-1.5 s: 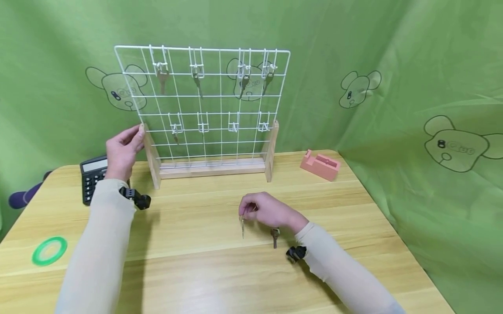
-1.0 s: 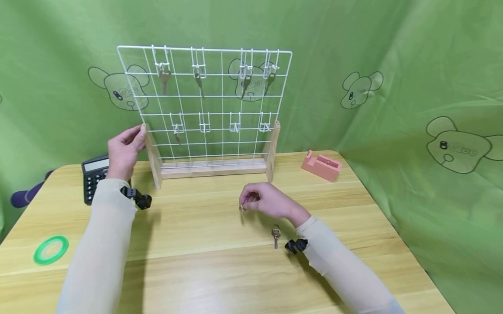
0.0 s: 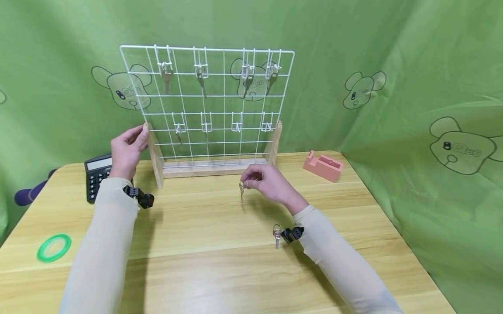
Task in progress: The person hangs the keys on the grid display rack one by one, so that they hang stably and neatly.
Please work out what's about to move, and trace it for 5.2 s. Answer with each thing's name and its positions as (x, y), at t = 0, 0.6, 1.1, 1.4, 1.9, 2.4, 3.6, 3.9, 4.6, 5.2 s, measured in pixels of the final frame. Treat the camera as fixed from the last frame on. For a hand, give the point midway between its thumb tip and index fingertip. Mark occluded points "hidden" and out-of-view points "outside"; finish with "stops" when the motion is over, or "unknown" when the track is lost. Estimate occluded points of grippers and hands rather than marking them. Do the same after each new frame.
brass key on a ring: (241, 190) (239, 174) (236, 165) (238, 159) (240, 146) (239, 137) stops
right hand: (256, 183) (254, 166) (252, 156) (253, 149) (254, 135) (253, 131) (259, 150) (264, 161) (274, 187) (286, 217)

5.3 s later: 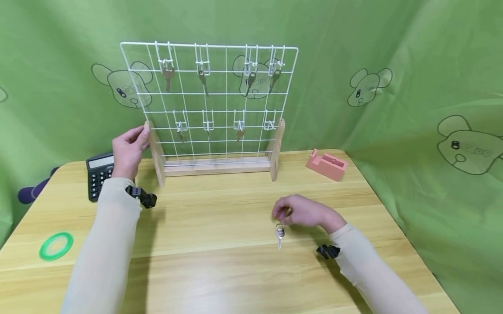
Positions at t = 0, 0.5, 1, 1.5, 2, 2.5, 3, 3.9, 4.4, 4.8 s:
silver key on a ring: (280, 235) (280, 236) (282, 238) (278, 234) (277, 220) (277, 210) (276, 200) (274, 174) (276, 164) (275, 155)
right hand: (289, 220) (291, 224) (293, 225) (293, 222) (290, 211) (290, 201) (291, 192) (289, 166) (291, 154) (289, 147)

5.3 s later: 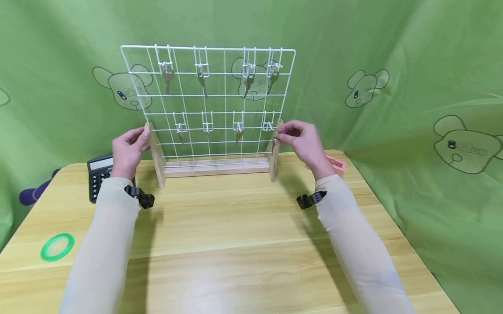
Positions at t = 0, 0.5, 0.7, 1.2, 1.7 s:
right hand: (289, 135) (287, 129) (286, 131) (288, 133) (288, 152)

